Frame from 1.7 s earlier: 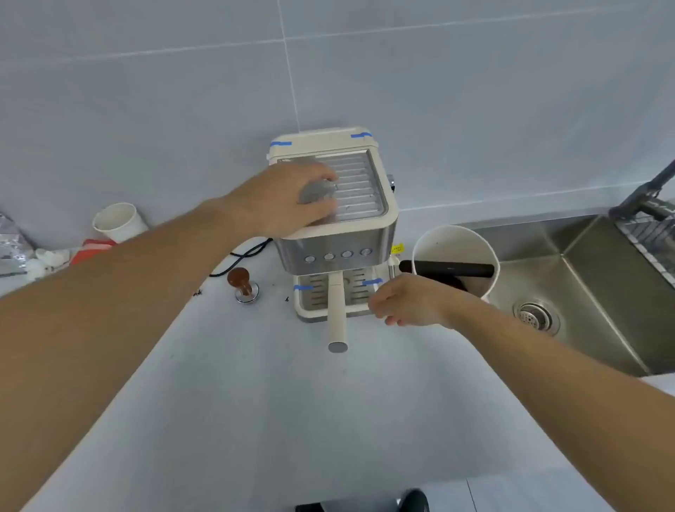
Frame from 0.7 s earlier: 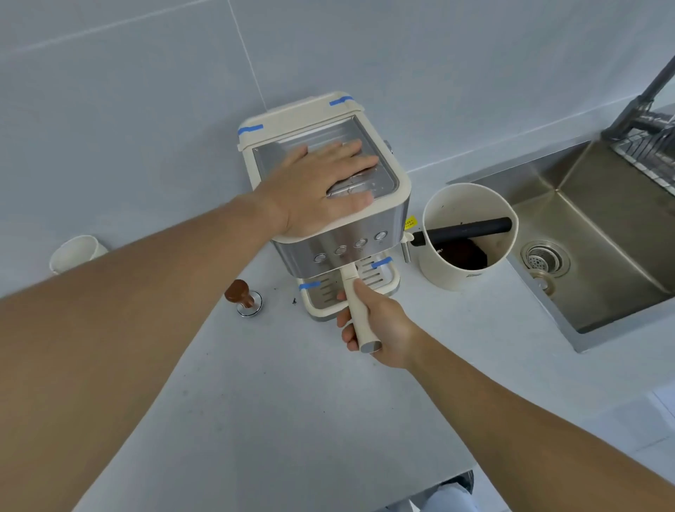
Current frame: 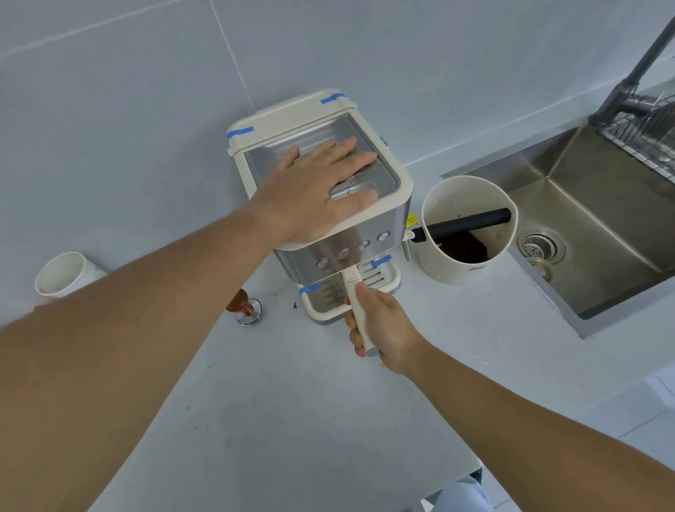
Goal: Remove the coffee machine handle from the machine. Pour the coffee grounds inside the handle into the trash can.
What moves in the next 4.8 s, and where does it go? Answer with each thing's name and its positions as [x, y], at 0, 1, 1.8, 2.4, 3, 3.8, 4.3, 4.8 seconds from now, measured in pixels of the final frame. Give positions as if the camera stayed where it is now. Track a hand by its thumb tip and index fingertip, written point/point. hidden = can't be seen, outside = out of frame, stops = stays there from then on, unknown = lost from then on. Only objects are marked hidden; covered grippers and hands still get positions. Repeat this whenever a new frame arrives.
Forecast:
cream-handled portafilter: [356, 297] [305, 301] [325, 309] [379, 343] [495, 324] [538, 232] [508, 222] [493, 222]
left hand: [370, 191]/[373, 152] [370, 191]/[371, 152] [369, 190]/[370, 151] [366, 189]/[365, 151] [364, 186]/[364, 148] [383, 169]/[365, 139] stops
right hand: [359, 283]/[346, 305] [289, 302]/[294, 292] [301, 331]/[306, 318] [363, 373]/[359, 363] [484, 356]/[465, 341] [521, 267]/[519, 250] [501, 244]/[506, 241] [491, 249]/[498, 238]

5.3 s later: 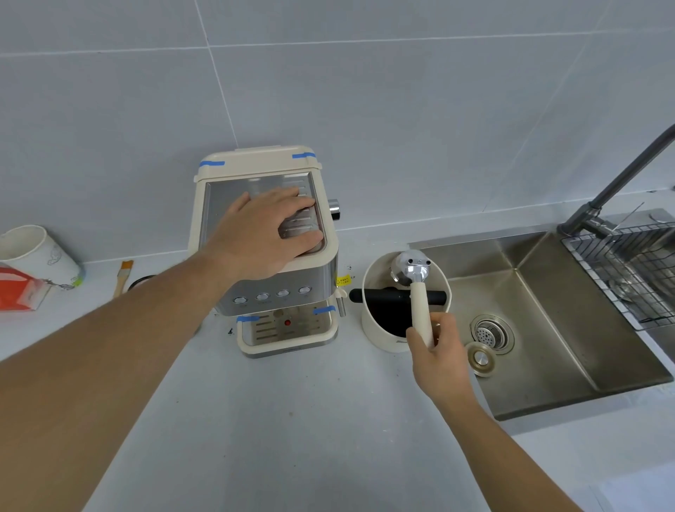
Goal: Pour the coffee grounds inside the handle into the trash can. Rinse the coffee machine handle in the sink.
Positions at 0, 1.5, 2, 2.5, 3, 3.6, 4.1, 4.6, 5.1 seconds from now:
cream-handled portafilter: [419, 302] [423, 304] [428, 308] [433, 312] [441, 330] [487, 300] [578, 254] [658, 248] [659, 273]
left hand: [318, 230]/[313, 197] [315, 230]/[311, 198] [315, 230]/[310, 198] [319, 230]/[312, 201] [318, 231]/[314, 206] [320, 233]/[314, 217] [448, 215]/[446, 212] [634, 238]/[636, 244] [654, 264]/[661, 265]
right hand: [411, 327]/[422, 321] [418, 323]/[425, 320] [417, 333]/[424, 320] [434, 325]/[418, 321] [430, 355]/[415, 326] [482, 321]/[454, 299] [576, 280]/[561, 263] [663, 277]/[640, 265] [674, 295]/[655, 285]

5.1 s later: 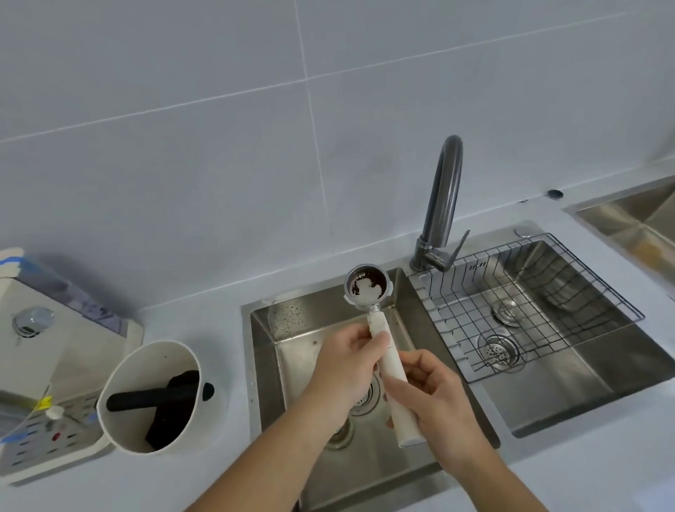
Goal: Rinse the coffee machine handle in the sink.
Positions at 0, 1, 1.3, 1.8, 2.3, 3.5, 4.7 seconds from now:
cream-handled portafilter: [386, 348] [409, 332] [411, 332] [417, 330] [415, 333] [408, 343] [406, 338]
left hand: [388, 335]/[395, 335] [412, 321]/[418, 314] [415, 322]/[422, 313] [420, 320]/[428, 313] [420, 320]/[424, 316] [413, 330]/[421, 336] [410, 325]/[417, 330]
right hand: [384, 382]/[382, 364] [457, 237]/[466, 226] [465, 235]/[465, 236] [466, 238]/[467, 238] stops

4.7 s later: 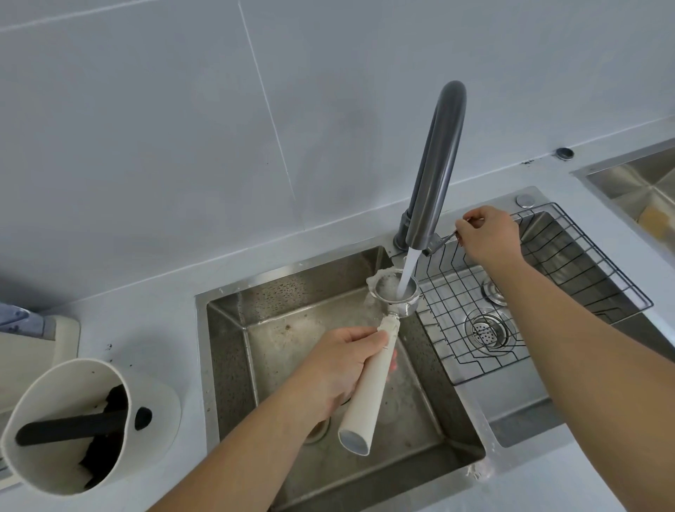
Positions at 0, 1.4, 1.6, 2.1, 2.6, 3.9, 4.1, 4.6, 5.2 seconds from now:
cream-handled portafilter: [382, 354] [371, 345] [374, 346] [378, 351] [368, 358] [369, 344] [370, 345] [366, 352] [336, 352]
left hand: [388, 338]/[396, 343] [384, 333]/[394, 333] [383, 335]/[394, 331] [384, 335]/[395, 344] [374, 344]/[380, 353] [377, 332]/[384, 331] [378, 332]/[385, 333] [373, 340]/[383, 343] [349, 339]/[352, 327]

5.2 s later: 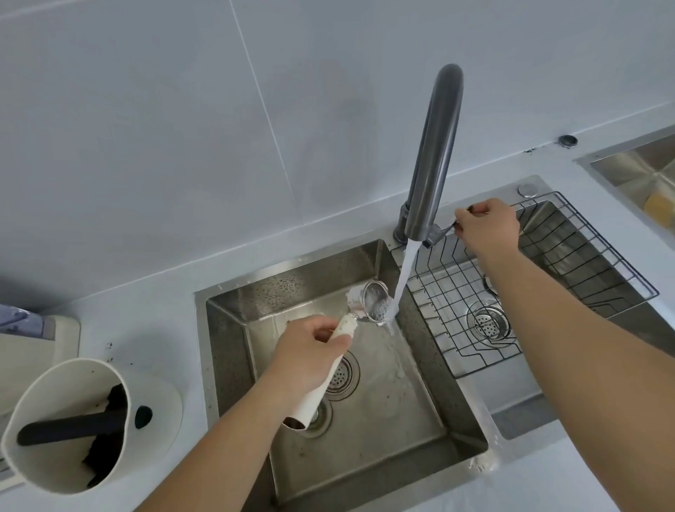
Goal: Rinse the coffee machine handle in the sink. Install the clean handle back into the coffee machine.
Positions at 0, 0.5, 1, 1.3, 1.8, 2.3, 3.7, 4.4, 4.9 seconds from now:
cream-handled portafilter: [335, 348] [311, 329] [303, 323] [301, 321] [302, 342] [305, 360] [130, 448] outside outside
left hand: [348, 335]/[352, 323] [327, 331]/[326, 309] [315, 327]/[318, 304] [312, 323]/[315, 301] [313, 330]/[313, 312] [311, 340]/[314, 330] [132, 423]/[136, 396] outside outside
right hand: [457, 210]/[465, 213] [455, 202]/[452, 208] [456, 201]/[453, 208] [456, 202]/[453, 210] [459, 206]/[451, 216] [427, 268]/[419, 274] outside/[138, 510] outside outside

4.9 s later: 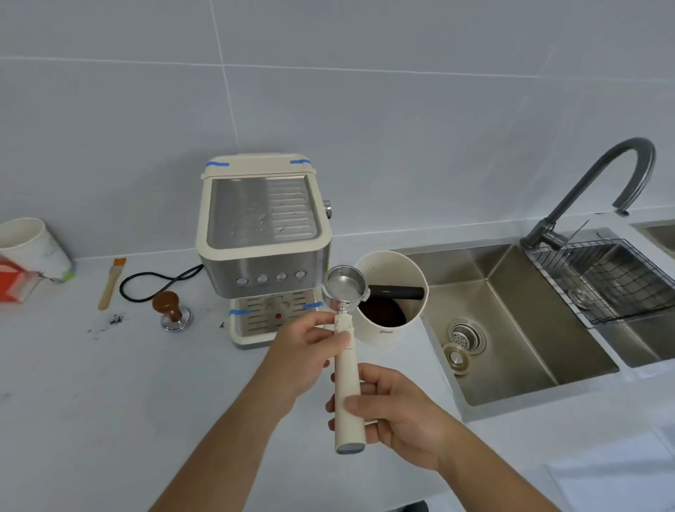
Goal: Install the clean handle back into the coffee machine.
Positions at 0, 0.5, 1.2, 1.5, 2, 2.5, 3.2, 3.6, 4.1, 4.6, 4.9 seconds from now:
cream-handled portafilter: [346, 354] [309, 383] [276, 357] [277, 342] [269, 328] [247, 325] [215, 317] [212, 317] [254, 327] [275, 326] [274, 326]
left hand: [348, 336]/[347, 319] [234, 296]/[238, 285] [275, 230]/[274, 217] [271, 226]/[273, 208] [267, 224]/[272, 207] [268, 224]/[273, 203] stops
right hand: [342, 407]/[330, 383] [303, 440]/[293, 405] [266, 397]/[267, 361] [268, 379]/[267, 348] [259, 359]/[257, 329] [232, 347]/[235, 316] [193, 322]/[215, 307] [190, 321]/[212, 306] [229, 344]/[241, 317] [253, 355]/[254, 319] [256, 349]/[260, 323]

